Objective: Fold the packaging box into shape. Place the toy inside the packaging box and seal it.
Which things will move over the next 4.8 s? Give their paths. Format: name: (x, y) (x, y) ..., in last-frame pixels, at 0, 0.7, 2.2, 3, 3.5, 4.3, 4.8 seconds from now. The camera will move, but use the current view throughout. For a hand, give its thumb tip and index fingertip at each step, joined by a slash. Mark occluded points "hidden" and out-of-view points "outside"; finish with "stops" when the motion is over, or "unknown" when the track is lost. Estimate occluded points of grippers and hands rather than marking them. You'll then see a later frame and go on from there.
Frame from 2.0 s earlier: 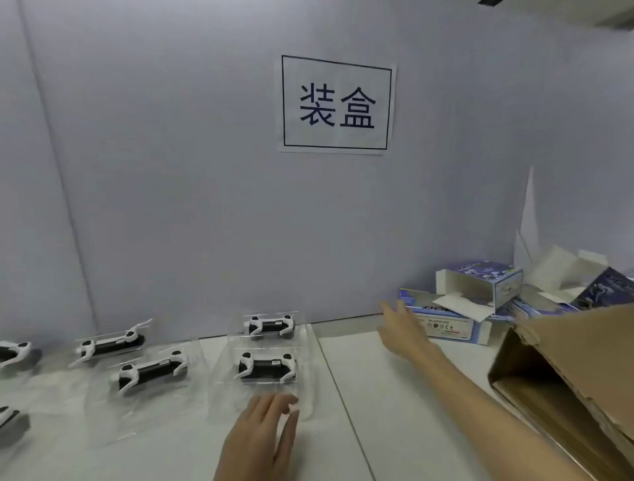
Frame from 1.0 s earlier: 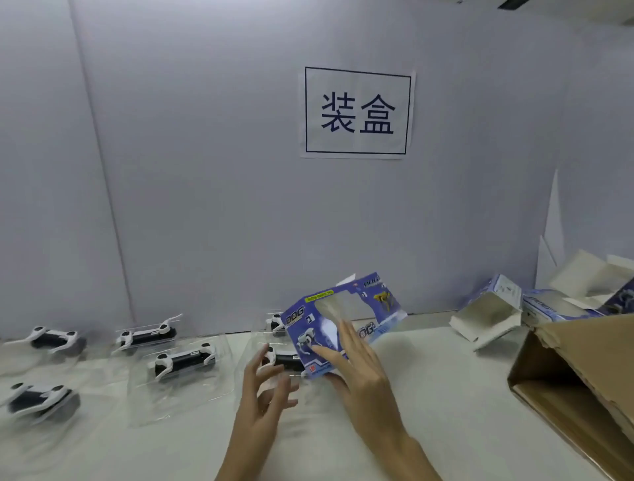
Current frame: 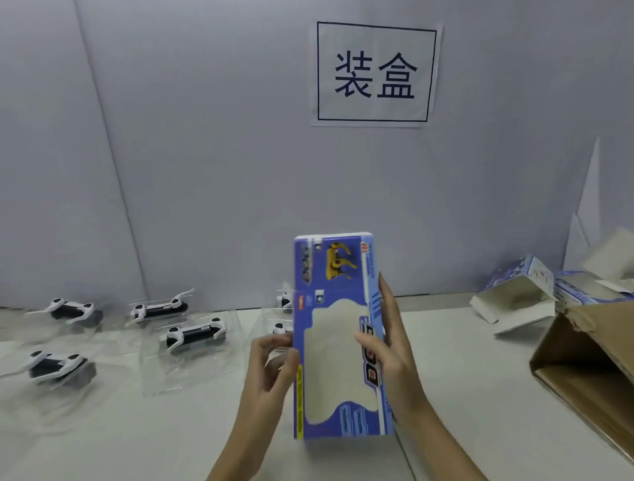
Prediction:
blue DOG window box: (340, 335) (308, 362) (314, 393) (317, 408) (299, 360) (262, 332) (221, 321)
left hand: (298, 355)/(290, 337) (297, 363)/(270, 311) (281, 343)/(295, 328) (318, 369)/(285, 313) (287, 350)/(244, 295) (297, 368)/(263, 306) (217, 343)/(195, 315)
right hand: (355, 330)/(373, 279) (328, 339)/(337, 311) (351, 325)/(343, 315) (368, 323)/(335, 328) (324, 332)/(324, 313) (287, 379)/(293, 339) (318, 363)/(307, 348)

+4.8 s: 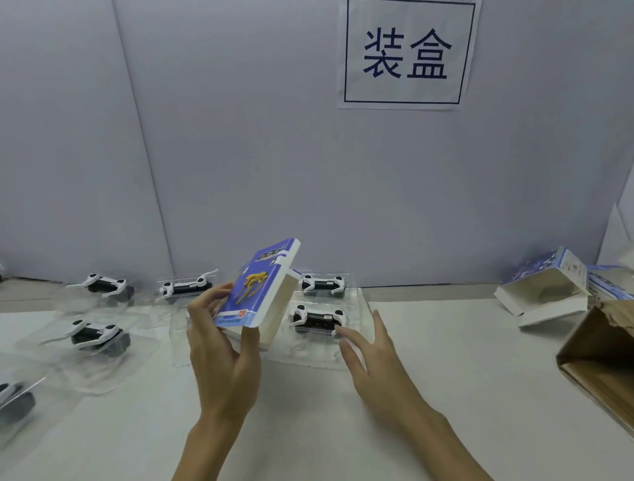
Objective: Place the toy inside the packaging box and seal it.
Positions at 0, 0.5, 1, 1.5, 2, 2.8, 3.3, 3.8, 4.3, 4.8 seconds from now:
blue DOG window box: (256, 296) (292, 316) (291, 315) (290, 313) (293, 316) (296, 325) (296, 330) (297, 337) stops
robot dog toy in clear tray: (318, 321) (342, 353) (344, 377) (356, 378) (367, 375) (366, 364) (365, 377) (375, 366) (374, 369) (377, 378)
left hand: (246, 318)/(227, 291) (267, 328)/(277, 297) (285, 331)/(295, 300) (279, 317)/(286, 296) (284, 337)/(298, 307) (290, 343)/(306, 317) (305, 364)/(318, 342) (308, 391)/(325, 337) (314, 382)/(327, 337) (325, 389)/(334, 337)
right hand: (340, 344)/(329, 330) (371, 342)/(381, 311) (355, 353)/(366, 337) (370, 382)/(363, 355) (384, 379)/(373, 352) (381, 370)/(371, 343) (368, 377)/(361, 339) (361, 349)/(374, 326) (386, 334)/(374, 326) (389, 346)/(374, 348)

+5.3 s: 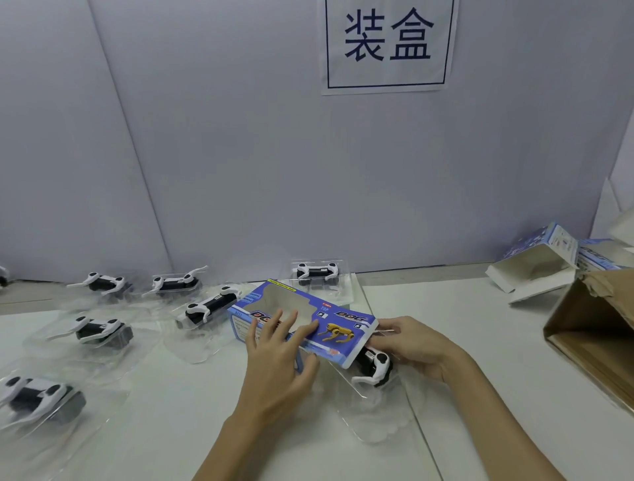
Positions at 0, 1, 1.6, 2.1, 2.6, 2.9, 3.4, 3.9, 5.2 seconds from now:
blue DOG window box: (297, 323) (302, 319) (312, 323) (294, 302) (324, 346) (321, 355) (320, 356) (320, 312) (284, 330)
robot dog toy in clear tray: (369, 366) (354, 360) (305, 312) (301, 309) (319, 282) (315, 290) (315, 301) hidden hidden
left hand: (313, 351)/(319, 327) (331, 338)/(334, 329) (324, 353)/(326, 331) (263, 295)/(272, 292) (302, 316)/(277, 275) (300, 312)/(292, 294) (300, 305)/(283, 285) (342, 342)/(285, 278) (328, 357)/(318, 296)
right hand: (362, 340)/(354, 331) (373, 313)/(366, 319) (383, 307)/(364, 325) (316, 323)/(320, 275) (350, 292)/(357, 252) (357, 286)/(338, 289) (356, 283)/(350, 263) (352, 288)/(359, 283) (327, 309)/(321, 272)

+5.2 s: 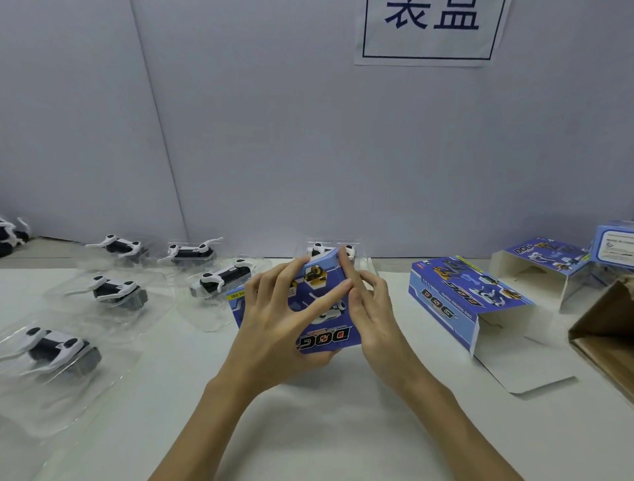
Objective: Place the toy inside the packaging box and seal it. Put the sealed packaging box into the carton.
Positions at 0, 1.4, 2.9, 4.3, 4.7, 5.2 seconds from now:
blue DOG window box: (302, 305) (285, 300) (335, 299) (350, 286) (328, 286) (356, 267)
robot dog toy in clear tray: hidden hidden hidden (353, 279) (332, 280) (354, 257)
left hand: (344, 338)/(339, 275) (349, 310)/(320, 268) (344, 339)/(314, 268) (320, 294)/(304, 273) (293, 285)/(285, 273) (305, 285)/(311, 278)
right hand: (348, 289)/(345, 250) (344, 283)/(331, 248) (381, 277)/(376, 258) (403, 268)/(388, 264) (383, 271)/(376, 277) (392, 274)/(378, 297)

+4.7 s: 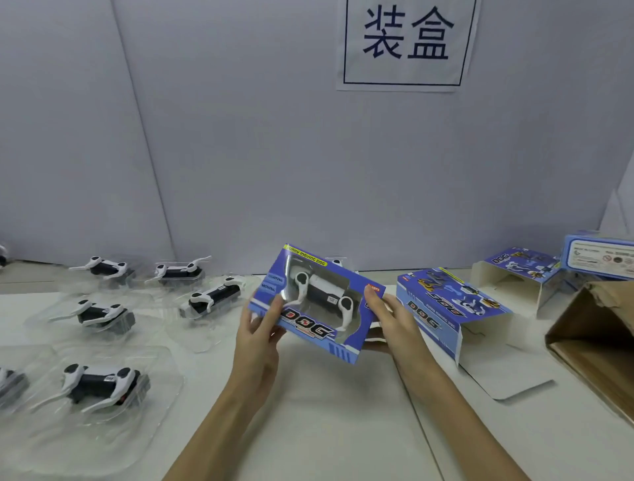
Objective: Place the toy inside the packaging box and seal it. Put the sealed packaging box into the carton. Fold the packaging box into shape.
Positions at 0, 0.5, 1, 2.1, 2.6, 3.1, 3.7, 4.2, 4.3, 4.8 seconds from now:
blue DOG window box: (317, 303) (344, 284) outside hidden hidden hidden hidden hidden hidden hidden
robot dog toy in clear tray: (321, 297) (341, 274) hidden hidden hidden hidden hidden hidden hidden hidden
blue DOG window box: (453, 309) (453, 309) (453, 309) (297, 295) (319, 304) (329, 318) (337, 321) (336, 336) (336, 341) (301, 309)
left hand: (283, 303)/(274, 291) (294, 303)/(300, 295) (297, 310)/(326, 326) (316, 319)/(271, 264) (317, 315)/(289, 276) (323, 321)/(295, 280) (320, 316)/(299, 276) (316, 299)/(303, 294) (311, 300)/(304, 289) (323, 314)/(277, 277)
right hand: (369, 286)/(363, 292) (377, 289)/(365, 311) (443, 291)/(440, 288) (423, 277)/(414, 262) (336, 303)/(363, 253) (336, 311)/(353, 276) (359, 300)/(360, 271) (365, 284)/(358, 286) (364, 287)/(360, 288) (330, 312)/(343, 272)

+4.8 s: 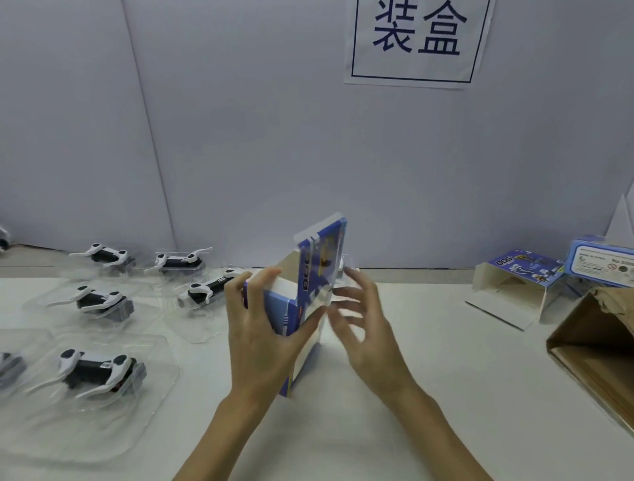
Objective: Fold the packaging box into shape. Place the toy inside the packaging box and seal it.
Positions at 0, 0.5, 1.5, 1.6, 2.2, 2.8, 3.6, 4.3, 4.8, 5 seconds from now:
blue DOG window box: (300, 303) (332, 326) (296, 287) (283, 299) (321, 320) (305, 332) (260, 311) (272, 318) (272, 319) (281, 320)
robot dog toy in clear tray: (99, 373) (99, 373) (99, 373) (99, 373) (99, 373) (246, 253) (380, 295) (362, 342) (355, 344) (362, 355)
left hand: (323, 310)/(277, 269) (324, 308)/(293, 259) (299, 303)/(258, 248) (290, 322)/(274, 258) (315, 449)/(322, 446) (386, 383)/(363, 345) (285, 307)/(291, 300) (285, 305)/(290, 304) (289, 313)/(292, 315) (308, 341)/(313, 330)
right hand: (329, 307)/(344, 268) (368, 286)/(367, 279) (354, 296)/(369, 275) (355, 301)/(348, 307) (105, 357)/(130, 312) (246, 259)/(266, 231) (379, 298)/(359, 289) (356, 340)/(347, 301) (351, 342)/(343, 300) (362, 331)/(352, 319)

